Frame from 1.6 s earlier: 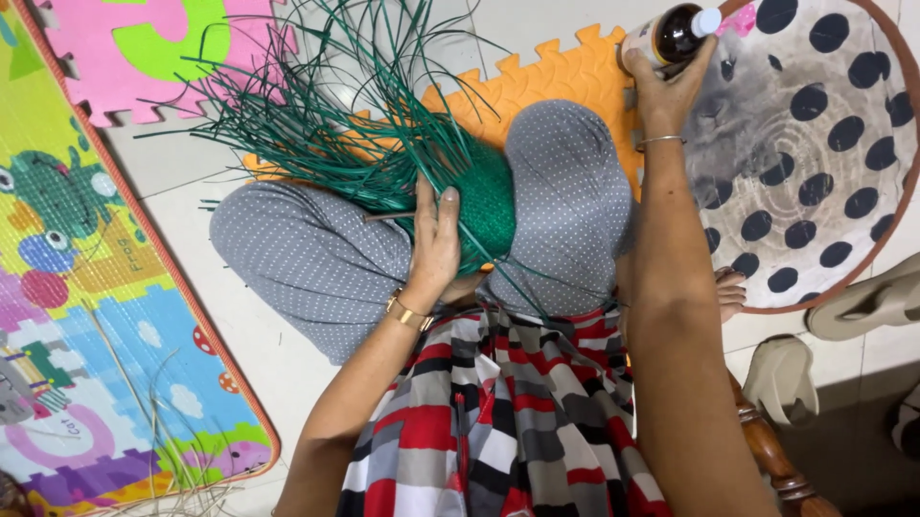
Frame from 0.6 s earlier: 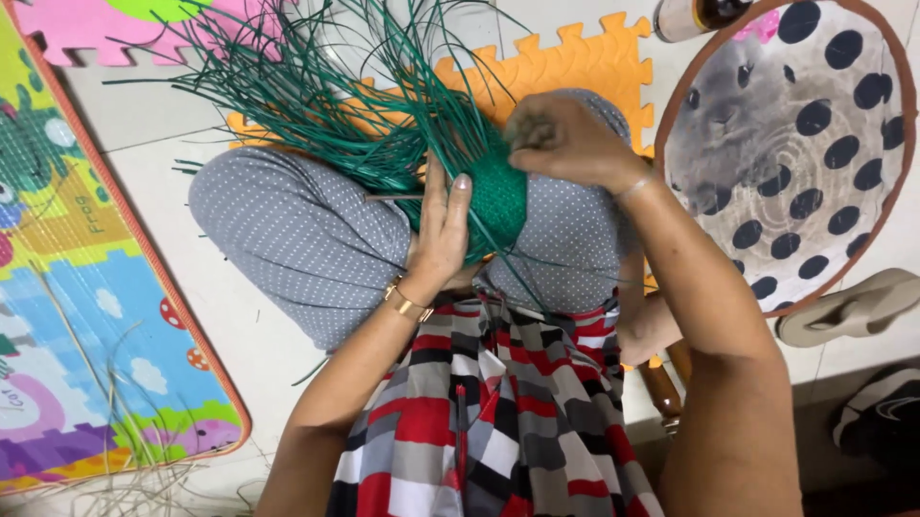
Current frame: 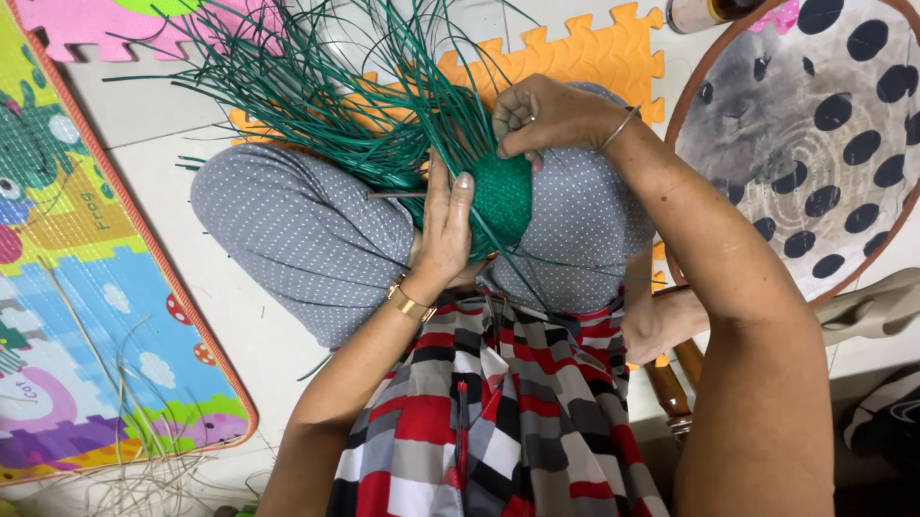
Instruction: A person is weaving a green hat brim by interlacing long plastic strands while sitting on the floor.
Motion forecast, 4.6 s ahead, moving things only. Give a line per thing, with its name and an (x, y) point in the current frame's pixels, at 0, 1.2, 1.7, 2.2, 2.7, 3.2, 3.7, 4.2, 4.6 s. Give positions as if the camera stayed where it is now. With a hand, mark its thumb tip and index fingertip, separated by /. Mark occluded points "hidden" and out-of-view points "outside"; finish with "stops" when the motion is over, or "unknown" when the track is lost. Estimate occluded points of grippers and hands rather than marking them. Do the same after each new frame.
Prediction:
left hand: (463, 183)/(436, 151) (463, 181)/(437, 147) (461, 178)/(439, 143) (449, 175)/(441, 138) stops
right hand: (504, 158)/(502, 149) (501, 161)/(500, 146) (496, 161)/(500, 148) (496, 163)/(499, 146) (494, 168)/(499, 147) (490, 168)/(499, 147) stops

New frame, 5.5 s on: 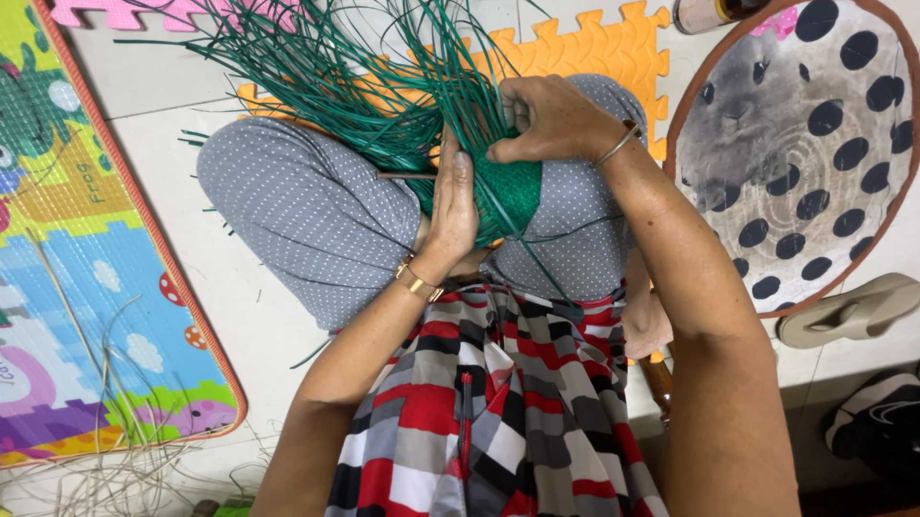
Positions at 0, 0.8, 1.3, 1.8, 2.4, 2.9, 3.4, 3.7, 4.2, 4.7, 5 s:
left hand: (460, 156)/(455, 118) (456, 155)/(454, 116) (453, 154)/(452, 115) (453, 154)/(453, 113) (453, 154)/(453, 117) (453, 153)/(455, 115) (453, 154)/(452, 114) (453, 136)/(458, 124) (460, 128)/(458, 140) (461, 185)/(454, 153) (462, 181)/(455, 159)
right hand: (497, 159)/(518, 130) (488, 162)/(509, 129) (491, 167)/(510, 126) (493, 170)/(502, 121) (492, 161)/(509, 124) (491, 167)/(506, 122) (487, 163)/(506, 123) (486, 163)/(505, 126) (484, 162)/(503, 128) (476, 171)/(508, 120) (484, 167)/(505, 123)

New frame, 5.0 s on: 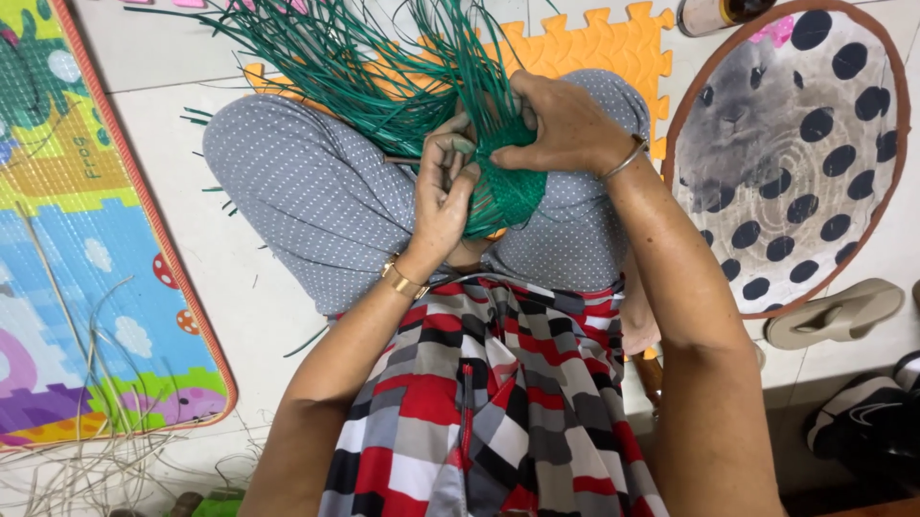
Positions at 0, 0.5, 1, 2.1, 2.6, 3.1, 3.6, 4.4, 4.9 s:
left hand: (474, 174)/(470, 151) (472, 166)/(472, 152) (474, 165)/(473, 149) (474, 167)/(475, 152) (475, 169)/(474, 153) (476, 168)/(474, 151) (474, 160)/(468, 148) (482, 165)/(484, 153) (516, 158)/(491, 116)
right hand: (497, 161)/(522, 117) (499, 159)/(516, 118) (500, 161)/(520, 116) (491, 168)/(510, 113) (497, 153)/(514, 115) (492, 169)/(502, 140) (487, 139)/(487, 149) (487, 179)/(501, 164) (538, 270)/(521, 272)

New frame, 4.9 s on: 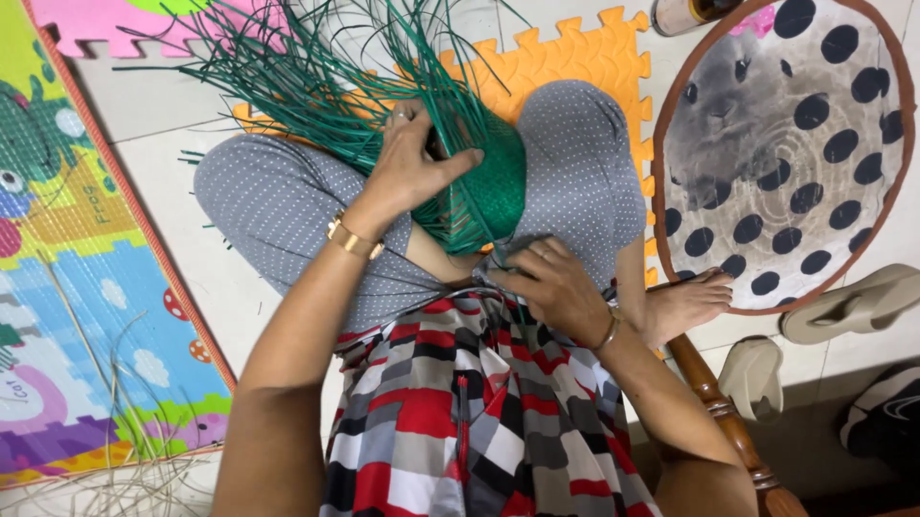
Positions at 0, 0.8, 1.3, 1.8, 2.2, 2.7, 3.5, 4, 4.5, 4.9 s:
left hand: (480, 160)/(453, 121) (515, 105)/(483, 97) (450, 165)/(426, 127) (443, 169)/(449, 159) (450, 159)/(446, 149) (450, 161)/(441, 159) (449, 152)/(426, 158) (454, 158)/(431, 159) (448, 149)/(428, 159) (446, 149)/(428, 156)
right hand: (509, 268)/(493, 272) (485, 171)/(486, 120) (461, 152)/(459, 135) (460, 162)/(463, 157) (465, 171)/(459, 171) (463, 157)/(468, 157) (466, 149)/(462, 137) (469, 147)/(470, 141) (464, 142)/(473, 132) (466, 158)/(476, 153)

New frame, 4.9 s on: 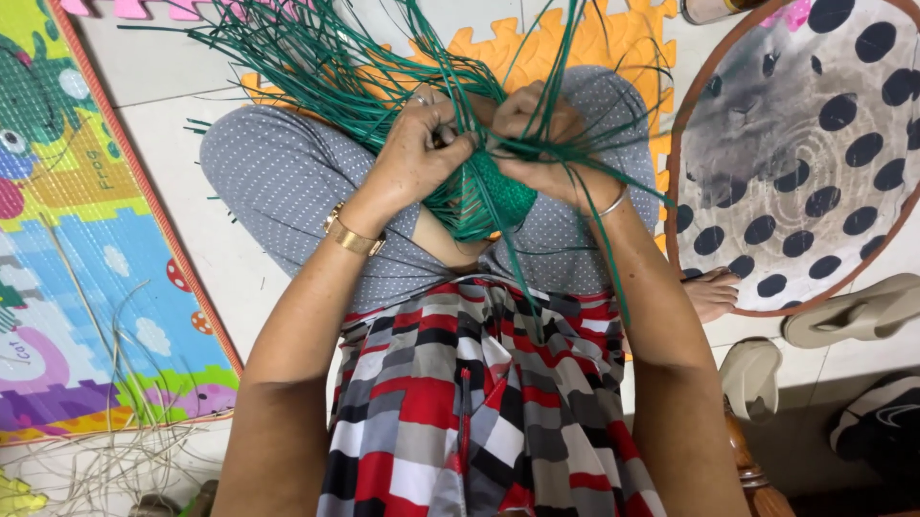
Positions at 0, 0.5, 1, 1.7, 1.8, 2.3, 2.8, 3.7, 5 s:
left hand: (469, 140)/(450, 147) (483, 145)/(466, 138) (480, 139)/(459, 144) (489, 139)/(468, 134) (486, 135)/(469, 131) (491, 132)/(475, 130) (489, 130)/(476, 124) (494, 130)/(473, 127) (509, 127)/(478, 117)
right hand: (490, 151)/(501, 146) (486, 127)/(491, 121) (508, 136)/(508, 118) (510, 105)/(502, 108) (506, 126)/(507, 105) (515, 148)/(518, 139) (513, 135)/(524, 115) (517, 135)/(523, 118) (515, 112)/(519, 105)

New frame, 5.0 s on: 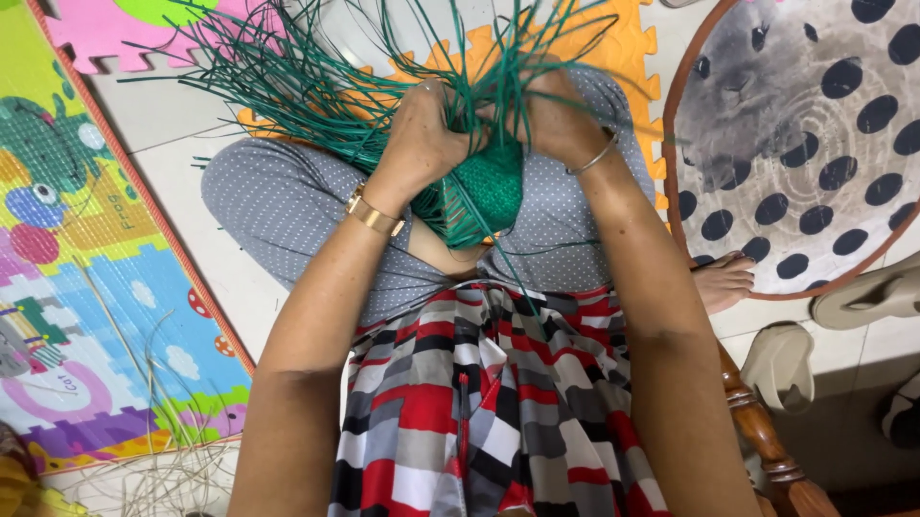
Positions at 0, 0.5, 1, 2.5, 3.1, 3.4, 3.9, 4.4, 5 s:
green woven hat with loose strands: (467, 168) (469, 171) (470, 171) (450, 179) (450, 177) (457, 179) (456, 183) (459, 184) (458, 176)
left hand: (481, 129)/(450, 123) (466, 126)/(456, 112) (483, 130)/(457, 111) (354, 36)/(329, 19) (423, 161)/(400, 134) (454, 178)/(424, 168) (460, 184)/(438, 182) (435, 174)/(436, 179) (436, 169)/(423, 176)
right hand: (483, 113)/(487, 107) (521, 149)/(520, 143) (492, 182)/(513, 144) (486, 150)/(478, 135) (479, 125)/(489, 124) (486, 144)/(478, 138) (462, 160)/(451, 165) (318, 324)/(318, 321) (481, 172)/(501, 134)

